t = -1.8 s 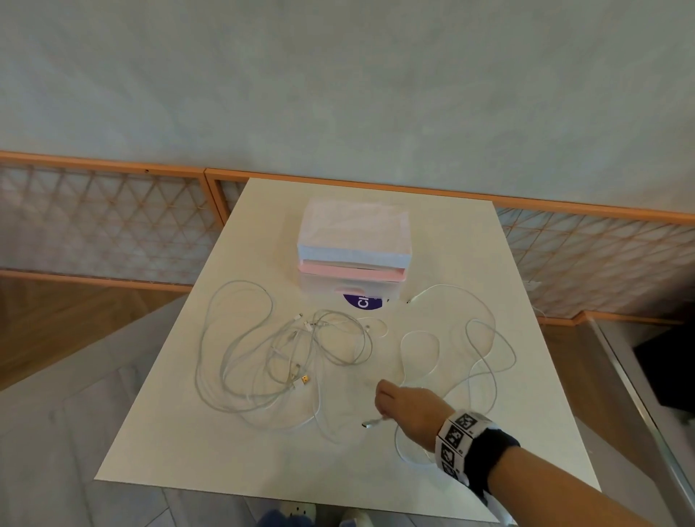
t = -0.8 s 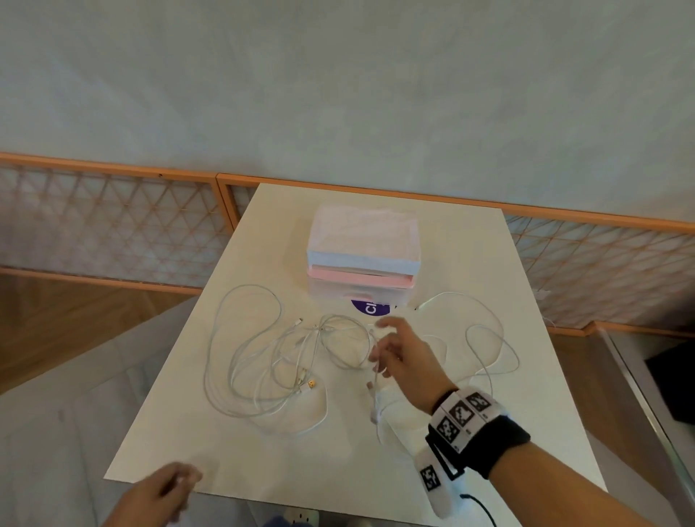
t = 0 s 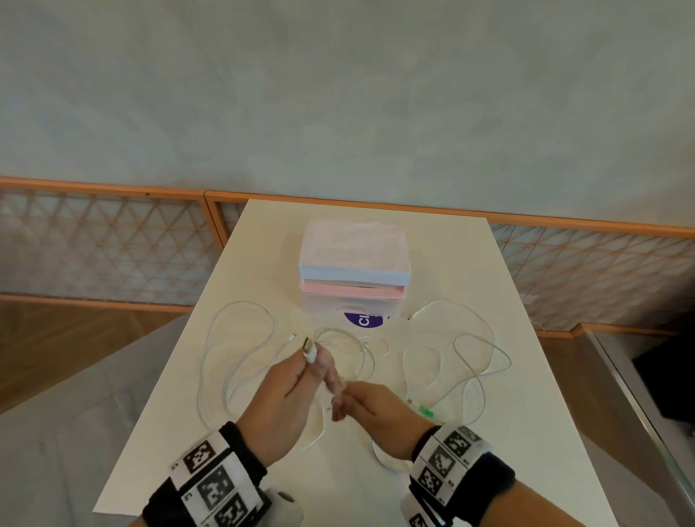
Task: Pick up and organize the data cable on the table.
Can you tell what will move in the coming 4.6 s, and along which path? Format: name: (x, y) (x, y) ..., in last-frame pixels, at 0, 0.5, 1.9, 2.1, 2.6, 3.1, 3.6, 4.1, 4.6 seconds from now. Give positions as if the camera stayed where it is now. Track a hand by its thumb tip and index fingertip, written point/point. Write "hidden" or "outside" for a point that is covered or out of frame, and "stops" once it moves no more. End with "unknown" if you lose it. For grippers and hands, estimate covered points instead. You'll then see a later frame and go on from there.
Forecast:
thin white USB cable: (331, 400) (304, 377) (340, 289) (374, 239) (374, 229) (333, 308) (372, 271) (266, 350) (250, 350)
left hand: (327, 354)/(333, 385) (214, 314)/(222, 350) (197, 298)/(218, 323) (199, 302)/(219, 328) (190, 290)/(215, 312) (188, 280)/(212, 303) (189, 276)/(217, 258) (202, 299)/(226, 307) (198, 307)/(222, 319)
right hand: (333, 395)/(335, 416) (379, 364)/(371, 372) (360, 335)/(349, 335) (373, 293)/(362, 295) (396, 280)/(382, 286) (436, 354)/(426, 363) (470, 330)/(465, 325) (375, 377)/(367, 372) (356, 387)/(353, 378)

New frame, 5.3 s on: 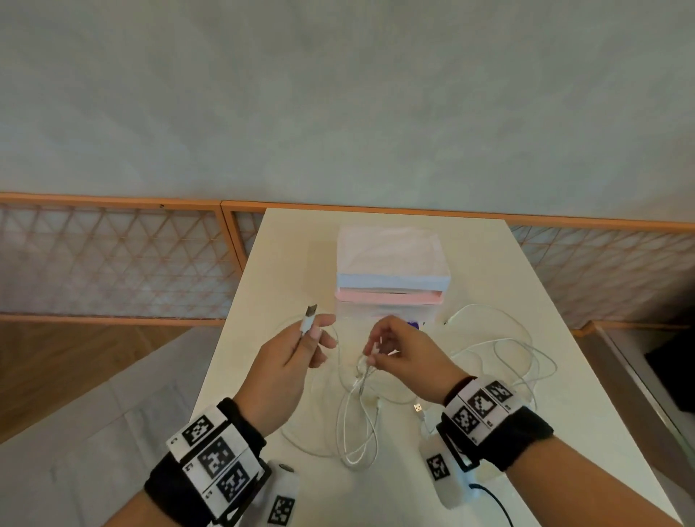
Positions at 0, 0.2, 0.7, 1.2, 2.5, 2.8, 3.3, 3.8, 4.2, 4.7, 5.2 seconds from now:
thin white USB cable: (339, 364) (350, 360) (374, 358) (353, 370) (335, 364) (341, 363) (340, 365) (345, 369) (345, 367) (346, 362) (347, 360)
white USB cable: (364, 386) (361, 377) (325, 394) (342, 384) (369, 298) (363, 326) (375, 331) (379, 357) (408, 342) (391, 344) (419, 345)
left hand: (312, 328)/(336, 319) (351, 324)/(364, 317) (332, 298)/(349, 318) (278, 273)/(297, 293) (318, 288)/(319, 288) (341, 304)/(341, 308) (282, 264)/(288, 282) (283, 285)/(287, 302) (291, 283)/(297, 280) (273, 261)/(275, 276) (294, 277)/(276, 280)
right hand: (370, 357)/(370, 342) (362, 333)/(361, 322) (332, 399)/(323, 371) (354, 387)/(359, 394) (391, 308)/(375, 330) (363, 324)/(354, 336) (423, 377)/(418, 387) (455, 298)/(449, 281) (492, 316)/(492, 318) (514, 332)/(507, 327) (468, 378)/(472, 348)

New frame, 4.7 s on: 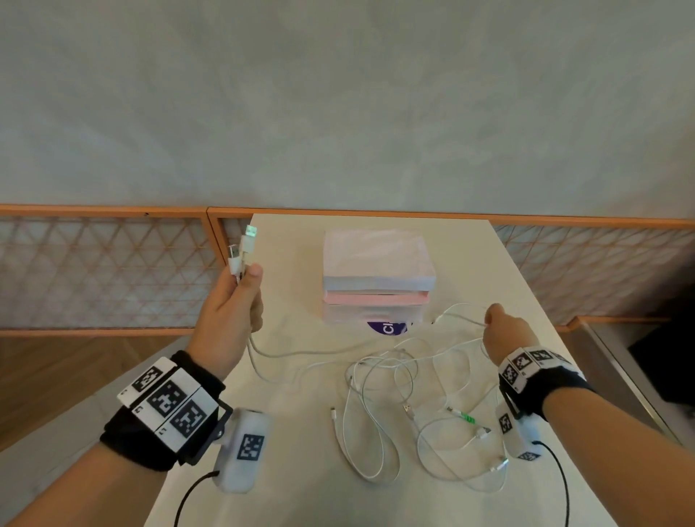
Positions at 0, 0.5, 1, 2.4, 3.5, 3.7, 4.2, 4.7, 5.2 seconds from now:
thin white USB cable: (331, 363) (332, 361) (321, 362) (330, 387) (328, 387) (328, 385) (326, 384) (324, 382) (334, 382)
white USB cable: (375, 343) (396, 344) (397, 342) (406, 357) (397, 355) (397, 352) (395, 350) (386, 353) (368, 367)
white USB cable: (498, 355) (498, 355) (498, 355) (503, 377) (487, 379) (487, 377) (478, 384) (452, 385) (393, 391)
white cable with green tag: (443, 448) (443, 448) (443, 448) (450, 429) (449, 399) (452, 397) (452, 404) (424, 399) (424, 399)
left hand: (256, 265)/(258, 280) (277, 280)/(259, 284) (272, 274)/(268, 287) (288, 297)/(306, 311) (320, 313)/(320, 328) (321, 311)/(320, 325) (320, 309)/(318, 325) (320, 300)/(339, 315) (345, 291)/(370, 320)
right hand: (498, 329)/(491, 324) (456, 376)/(458, 346) (430, 435)/(430, 435) (442, 389)/(432, 383) (455, 374)/(454, 343) (466, 373)/(455, 336) (441, 374)/(446, 376) (443, 315)/(423, 322) (377, 309)/(386, 299)

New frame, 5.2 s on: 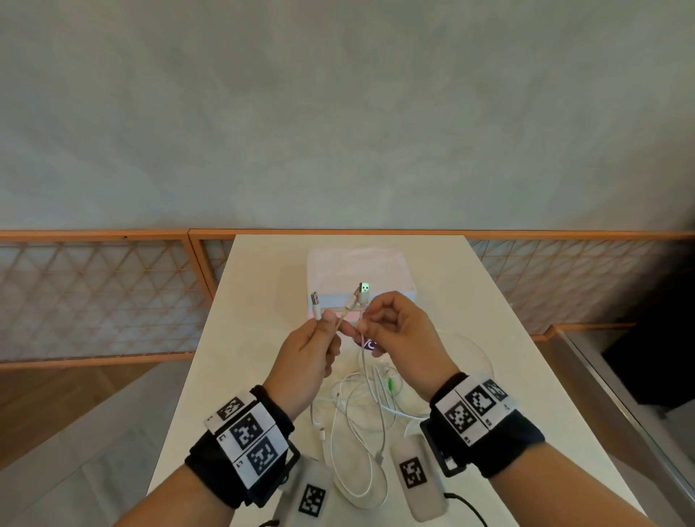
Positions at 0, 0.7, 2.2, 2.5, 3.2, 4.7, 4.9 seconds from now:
thin white USB cable: (320, 397) (311, 375) (296, 359) (294, 374) (289, 386) (308, 401) (318, 395)
white USB cable: (353, 380) (348, 370) (339, 355) (347, 357) (343, 368) hidden hidden
white USB cable: (375, 397) (370, 381) (365, 318) (408, 241) (396, 393) (371, 387) (376, 392)
white cable with green tag: (393, 402) (393, 402) (393, 402) (393, 402) (393, 402) (327, 343) (332, 354)
left hand: (328, 307)/(353, 334) (299, 276)/(311, 300) (271, 250)/(282, 272) (270, 266)/(283, 286) (252, 278)/(251, 296) (320, 315)/(318, 354) (328, 311)/(327, 354)
right hand: (360, 324)/(368, 314) (377, 389)/(375, 396) (416, 371)/(410, 380) (429, 304)/(413, 307) (435, 355)/(441, 324) (336, 292)/(317, 278) (334, 306)/(318, 292)

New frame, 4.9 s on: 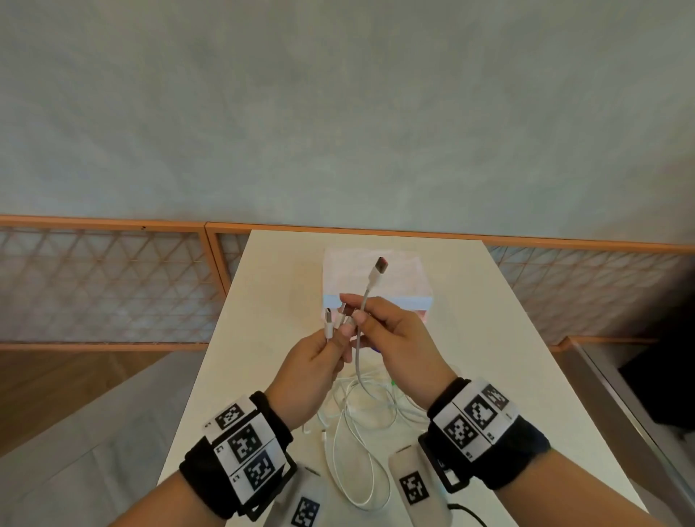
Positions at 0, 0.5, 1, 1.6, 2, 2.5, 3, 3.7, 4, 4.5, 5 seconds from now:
thin white USB cable: (337, 402) (344, 403) (327, 392) (329, 391) (347, 402) (342, 398) (327, 393) (309, 411) (306, 416) (322, 421) (337, 414)
white USB cable: hidden hidden (364, 370) (367, 369) (366, 369) (365, 370) (365, 371) (353, 379) (349, 383) (359, 386) (374, 383)
white USB cable: (396, 402) (394, 397) (392, 392) (417, 397) (419, 405) (424, 412) (425, 411) (413, 412) (409, 416) (418, 416) (417, 414)
white cable with green tag: (358, 364) (384, 419) (368, 376) (404, 331) (411, 303) (385, 321) (390, 308) (432, 367) (432, 372) (447, 325) (453, 322)
thin white USB cable: (455, 450) (455, 450) (455, 450) (455, 450) (455, 450) (455, 450) (455, 450) (455, 450) (455, 450) (450, 455) (449, 413)
left hand: (350, 316)/(347, 359) (365, 318)/(372, 338) (297, 270)/(311, 300) (313, 282)/(326, 307) (372, 311)/(375, 330) (359, 285)/(372, 298) (307, 260)/(323, 272) (307, 320)/(307, 328) (298, 310)/(311, 325) (332, 329)/(341, 342) (353, 334)/(367, 345)
right hand: (356, 310)/(339, 296) (352, 362)/(363, 317) (413, 385)/(408, 396) (436, 322)/(450, 336) (419, 304)/(396, 304) (403, 343)/(399, 364) (479, 297)/(462, 300) (454, 373)/(458, 339) (469, 386)/(465, 362) (487, 462)/(483, 454) (436, 400)/(436, 398)

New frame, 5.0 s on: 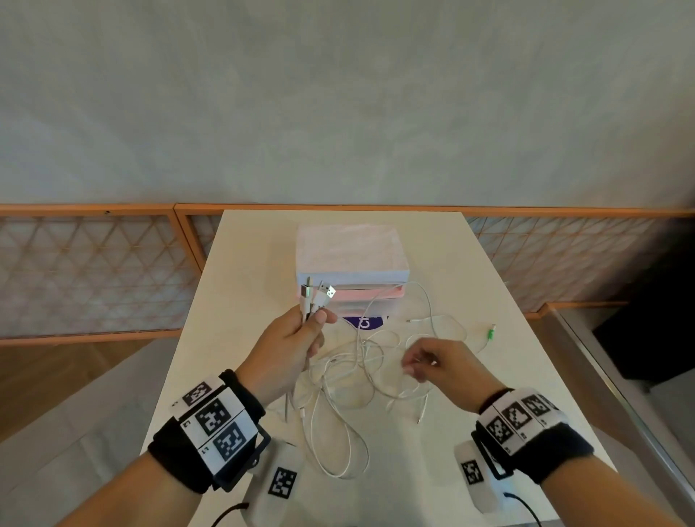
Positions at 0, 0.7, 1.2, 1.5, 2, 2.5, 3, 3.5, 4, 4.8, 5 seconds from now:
thin white USB cable: (304, 391) (300, 393) (275, 370) (271, 372) (269, 372) (270, 370) (266, 373) (257, 361) (263, 371) (291, 367) (311, 360)
white USB cable: (342, 359) (333, 349) (325, 341) (327, 347) (326, 351) (315, 349) (304, 346) (290, 335) (301, 338) hidden hidden
white USB cable: (386, 386) (365, 376) (375, 373) (378, 364) (377, 360) (372, 362) (363, 354) (364, 337) (374, 343) hidden hidden
white cable with green tag: (418, 293) (408, 288) (403, 288) (406, 293) (404, 295) (397, 297) (394, 292) (382, 283) (387, 283) hidden hidden
thin white USB cable: (396, 386) (335, 379) (366, 350) (385, 291) (369, 246) (371, 351) (341, 343) (326, 314) (340, 324) hidden hidden
long white USB cable: (336, 432) (336, 432) (336, 432) (336, 432) (336, 432) (336, 432) (336, 432) (336, 432) (333, 419) (320, 393) (311, 387)
left hand: (319, 310)/(335, 320) (318, 283)/(329, 309) (244, 239)/(258, 260) (248, 242)/(263, 265) (243, 245)/(258, 266) (229, 247)/(246, 265) (224, 261)/(241, 277) (217, 257)/(237, 272) (225, 267)/(246, 284) (293, 252)/(313, 270) (320, 253)/(342, 269)
right hand: (408, 371)/(407, 370) (321, 332)/(325, 295) (421, 352)/(418, 365) (447, 277)/(436, 288) (455, 205)/(442, 200) (413, 329)/(411, 326) (323, 396)/(328, 361) (350, 365)/(346, 358) (350, 368)/(344, 364) (353, 252)/(344, 239) (332, 244)/(333, 228)

